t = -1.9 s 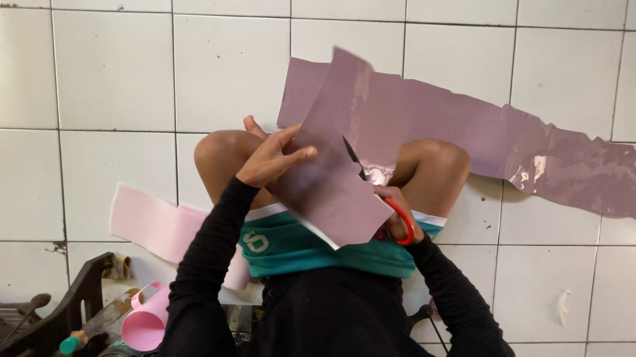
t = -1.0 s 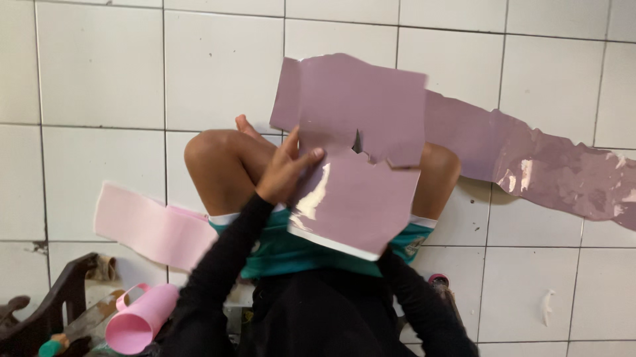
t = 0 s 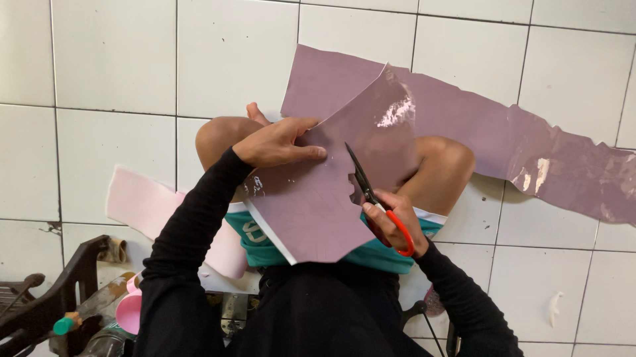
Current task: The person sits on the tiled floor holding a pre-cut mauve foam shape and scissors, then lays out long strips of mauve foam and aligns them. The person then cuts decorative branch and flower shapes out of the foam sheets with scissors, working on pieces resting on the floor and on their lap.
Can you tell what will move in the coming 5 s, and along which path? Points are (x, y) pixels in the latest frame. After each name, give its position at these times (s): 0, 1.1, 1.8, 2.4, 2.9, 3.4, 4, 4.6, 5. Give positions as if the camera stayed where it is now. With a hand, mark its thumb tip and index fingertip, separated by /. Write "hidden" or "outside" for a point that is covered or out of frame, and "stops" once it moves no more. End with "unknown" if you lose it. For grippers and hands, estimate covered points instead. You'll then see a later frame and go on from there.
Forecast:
red-handled scissors: (376, 201) (396, 166) (366, 182) (369, 187) (369, 192) (375, 198) (368, 193) (367, 201) (366, 197)
mauve foam cutout: (320, 186) (328, 108) (310, 68) (326, 88) (349, 105) (350, 118) (358, 139) (347, 141) (346, 151)
left hand: (323, 155)/(326, 136) (295, 111)/(288, 97) (316, 116)/(317, 103) (324, 135)/(328, 117) (324, 136)/(322, 137) (320, 139)/(320, 140) (326, 155)/(332, 136) (335, 148)/(322, 114) (334, 156)/(326, 123)
right hand: (367, 203)/(363, 205) (395, 163)/(382, 161) (365, 182)/(352, 174) (358, 185)/(358, 193) (367, 190)/(354, 195) (361, 200)/(371, 211) (359, 186)/(355, 200) (360, 199)/(356, 208) (359, 197)/(354, 200)

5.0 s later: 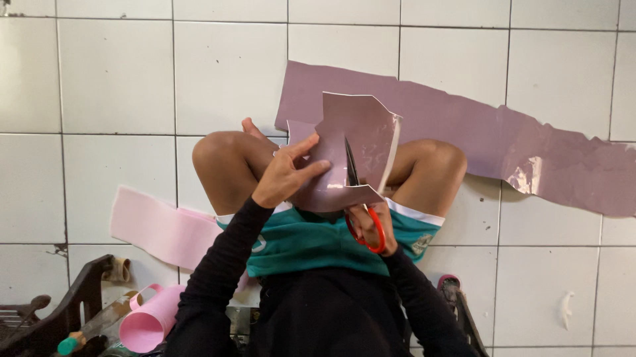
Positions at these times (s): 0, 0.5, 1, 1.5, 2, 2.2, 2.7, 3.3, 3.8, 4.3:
red-handled scissors: (360, 203) (357, 200) (369, 205) (378, 186) stops
mauve foam cutout: (336, 159) (297, 204) (283, 206) (338, 153) (331, 82) (342, 91) (345, 99) (348, 101) (357, 117) (351, 120)
left hand: (324, 164)/(316, 133) (313, 191)/(322, 160) (300, 193)/(316, 166) (320, 131)/(327, 108) (318, 117)/(319, 95) (326, 126)/(327, 103) (328, 134)/(331, 112) (329, 129)/(331, 105) (341, 142)/(341, 121) (336, 142)/(336, 126)
right hand: (353, 203)/(348, 206) (349, 201)/(337, 198) (357, 210)/(364, 212) (353, 190)/(361, 173) (367, 185)/(360, 181) (361, 187)/(353, 177) (358, 187)/(350, 177) (355, 188)/(357, 188) (361, 183)/(364, 202) (369, 186)/(369, 205)

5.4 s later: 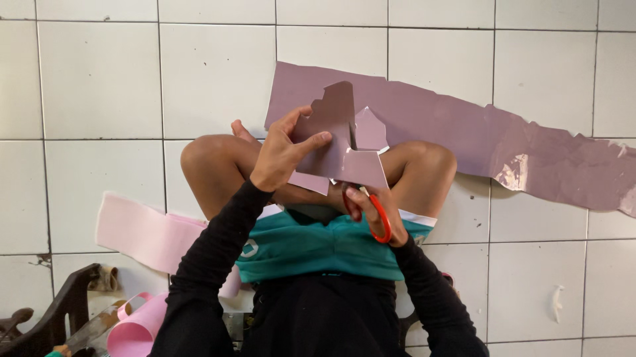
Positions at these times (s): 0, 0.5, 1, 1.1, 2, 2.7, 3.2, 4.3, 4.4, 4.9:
red-handled scissors: (362, 190) (365, 196) (366, 198) (370, 208) (342, 163) (311, 161) (311, 163) (310, 170) stops
mauve foam cutout: (336, 144) (343, 154) (341, 157) (346, 168) (270, 100) (246, 97) (247, 83) (215, 89) (195, 78) (178, 54)
left hand: (328, 137)/(318, 111) (335, 149)/(322, 123) (336, 141)/(323, 99) (339, 144)/(331, 105) (244, 120)/(236, 105) (230, 125)/(231, 118) (236, 125)/(239, 110) (241, 117)/(238, 111) (225, 105)/(220, 96) (206, 81)/(199, 65)
right hand: (351, 190)/(345, 195) (357, 184)/(357, 201) (356, 188)/(353, 196) (357, 186)/(352, 199) (337, 158)/(329, 169) (298, 155)/(300, 166) (297, 155)/(302, 167) (299, 166)/(300, 176) stops

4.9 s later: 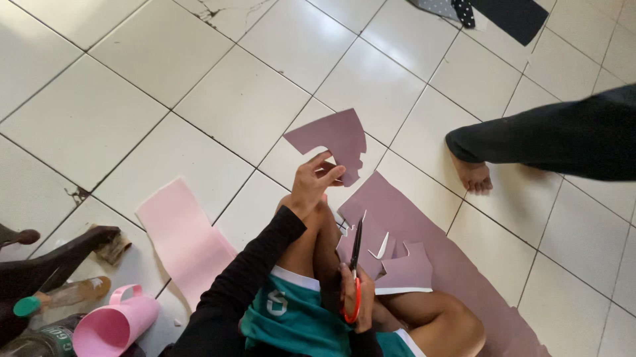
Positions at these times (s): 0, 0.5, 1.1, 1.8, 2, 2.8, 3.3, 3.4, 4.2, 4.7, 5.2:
red-handled scissors: (354, 274) (353, 272) (394, 296) (397, 312) (389, 319) (400, 319) (399, 322) (403, 321) (409, 332) (416, 320) (410, 302)
mauve foam cutout: (334, 138) (326, 135) (366, 210) (393, 211) (393, 210) (425, 229) (426, 234) (425, 238) (425, 263) (407, 266) (412, 287)
left hand: (341, 167)/(338, 151) (339, 164)/(336, 156) (389, 236)/(384, 231) (390, 239)/(382, 223) (383, 243)/(386, 225) (404, 272)/(414, 237) (408, 273)/(415, 239) (407, 280)/(416, 248) (425, 258)/(434, 221) (401, 257)/(404, 240) (397, 282)/(387, 266)
right hand: (348, 263)/(340, 271) (346, 261)/(338, 268) (392, 293)/(380, 279) (386, 306)/(385, 300) (382, 315)/(373, 310) (399, 315)/(383, 298) (391, 314)/(379, 316) (396, 314)/(384, 312) (402, 327)/(386, 320) (413, 323)/(402, 348) (400, 313)/(390, 301)

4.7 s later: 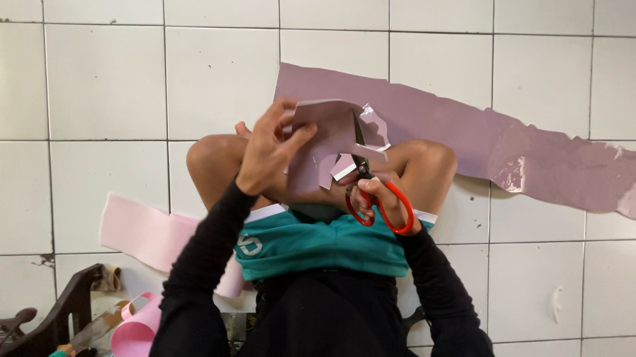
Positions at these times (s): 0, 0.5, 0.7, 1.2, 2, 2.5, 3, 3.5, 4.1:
red-handled scissors: (367, 176) (368, 162) (369, 164) (401, 142) (353, 175) (357, 178) (360, 174) (362, 171) (364, 170)
mauve foam cutout: (323, 134) (344, 150) (348, 152) (352, 113) (328, 85) (334, 88) (338, 113) (329, 123) (328, 134)
left hand: (312, 130)/(307, 111) (327, 154)/(312, 146) (330, 156)/(316, 146) (323, 132)/(317, 120) (328, 131)/(315, 102) (332, 135)/(321, 106) (333, 139)/(326, 122) (333, 148)/(333, 143) (316, 132)/(316, 115)
right hand: (364, 180)/(367, 205) (363, 177)/(353, 172) (356, 178)/(350, 175) (370, 143)/(379, 129) (344, 173)/(336, 167) (343, 174)/(343, 183) (350, 175)/(339, 168) (358, 177)/(352, 191) (362, 181)/(345, 184)

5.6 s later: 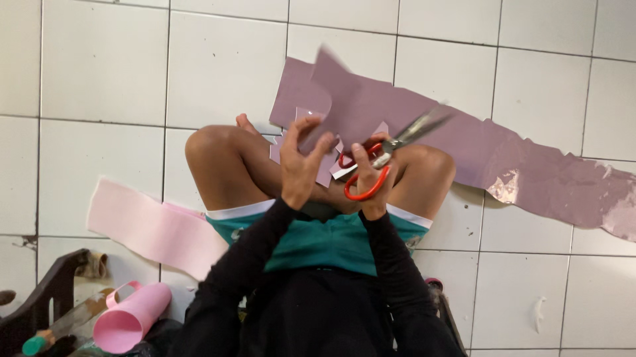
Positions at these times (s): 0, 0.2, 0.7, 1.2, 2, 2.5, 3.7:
red-handled scissors: (388, 152) (354, 172) (348, 178) (352, 180) (358, 179) (368, 174) (364, 171)
mauve foam cutout: (343, 99) (326, 79) (332, 89) (339, 90) (340, 120) (331, 133) (347, 149)
left hand: (328, 137)/(321, 121) (311, 117)/(312, 102) (322, 133)/(315, 111) (328, 134)/(320, 111) (327, 146)/(325, 126) (318, 146)/(312, 133) (328, 150)/(327, 126)
right hand: (357, 148)/(365, 144) (342, 175)/(347, 165) (340, 176)/(332, 170) (340, 178)/(341, 187) (354, 182)/(350, 199) (363, 182)/(357, 197) (360, 173)/(346, 177)

